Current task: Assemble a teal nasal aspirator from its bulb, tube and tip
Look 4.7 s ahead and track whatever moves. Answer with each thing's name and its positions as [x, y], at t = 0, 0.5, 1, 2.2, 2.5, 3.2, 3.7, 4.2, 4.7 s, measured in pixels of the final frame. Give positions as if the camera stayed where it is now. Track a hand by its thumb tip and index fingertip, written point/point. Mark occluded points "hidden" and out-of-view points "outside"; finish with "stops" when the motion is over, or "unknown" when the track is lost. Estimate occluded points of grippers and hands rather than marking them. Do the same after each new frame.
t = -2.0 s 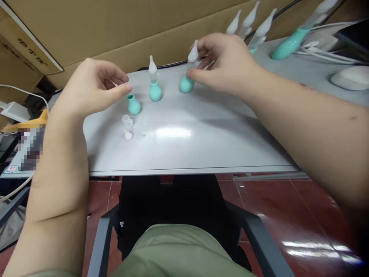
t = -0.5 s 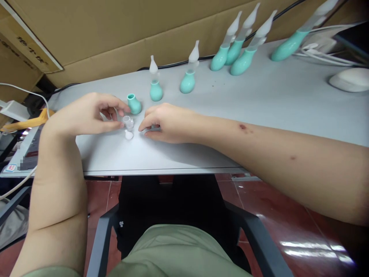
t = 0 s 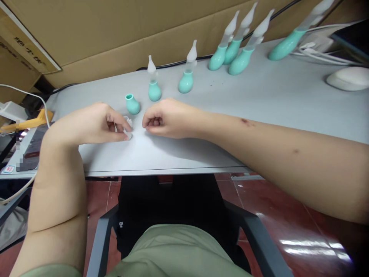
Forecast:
white pointed silicone tip: [129, 135] [130, 104] [140, 96] [142, 99] [142, 102] [134, 105] [129, 134] stops
tiny clear valve cap: [144, 128] [140, 105] hidden hidden hidden hidden hidden hidden hidden
left hand: [128, 137]/[129, 137] [139, 116]/[123, 109] [146, 102]/[130, 102] [149, 104]/[132, 105] [146, 113]/[133, 109] [139, 114]/[130, 101] [128, 136]/[127, 137] [125, 123]/[130, 117] [129, 126]/[128, 123]
right hand: [151, 128]/[147, 132] [137, 109]/[140, 105] [137, 97]/[144, 92] [134, 105]/[147, 94] [131, 106]/[140, 100] [124, 109]/[138, 107] [147, 123]/[140, 128] [148, 121]/[142, 126] [148, 120]/[145, 125]

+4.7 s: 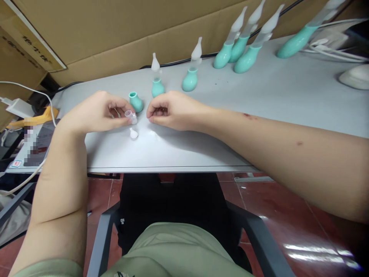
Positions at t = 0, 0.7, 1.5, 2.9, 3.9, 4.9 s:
teal rubber bulb: [136, 102] [136, 102] [136, 102] [136, 102] [136, 102] [141, 113]
clear plastic tube: [131, 118] [140, 97] [142, 93] [140, 92] [147, 101] [148, 91]
left hand: [134, 123]/[132, 120] [151, 99]/[150, 88] [153, 96]/[150, 85] [148, 96]/[144, 79] [145, 102]/[132, 85] [156, 113]/[152, 107]
right hand: [152, 118]/[149, 122] [138, 98]/[145, 93] [141, 101]/[151, 93] [135, 90]/[150, 91] [131, 88]/[147, 95] [139, 73]/[151, 83]

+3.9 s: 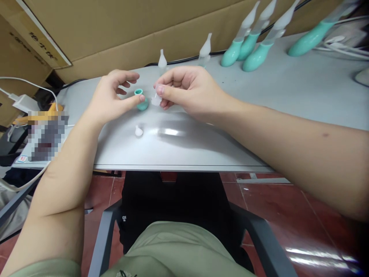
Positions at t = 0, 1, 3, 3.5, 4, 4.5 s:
teal rubber bulb: [141, 100] [151, 109] hidden [147, 110] [145, 106] [135, 95]
clear plastic tube: [157, 97] [160, 86] [157, 95] [157, 93] [157, 92] [145, 83]
left hand: [152, 99]/[139, 81] [165, 110]/[159, 104] unknown
right hand: [141, 83]/[156, 92] [150, 68]/[161, 79] [153, 98]/[171, 102] [152, 101]/[163, 108] [142, 100]/[158, 104] [144, 137]/[131, 137]

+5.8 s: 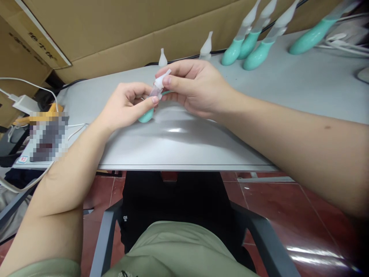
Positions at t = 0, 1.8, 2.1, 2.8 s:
teal rubber bulb: [146, 114] [144, 116] [141, 120] [144, 116]
clear plastic tube: [156, 92] [154, 102] [153, 107] [155, 99]
white pointed silicone tip: [162, 79] [159, 95] [159, 100] [160, 92]
left hand: [173, 102]/[157, 104] [156, 109]/[145, 116] [158, 110]/[146, 118] [164, 103]/[152, 115]
right hand: [154, 88]/[159, 80] [159, 96]/[156, 98] [159, 100]/[158, 102] [157, 98]/[161, 95]

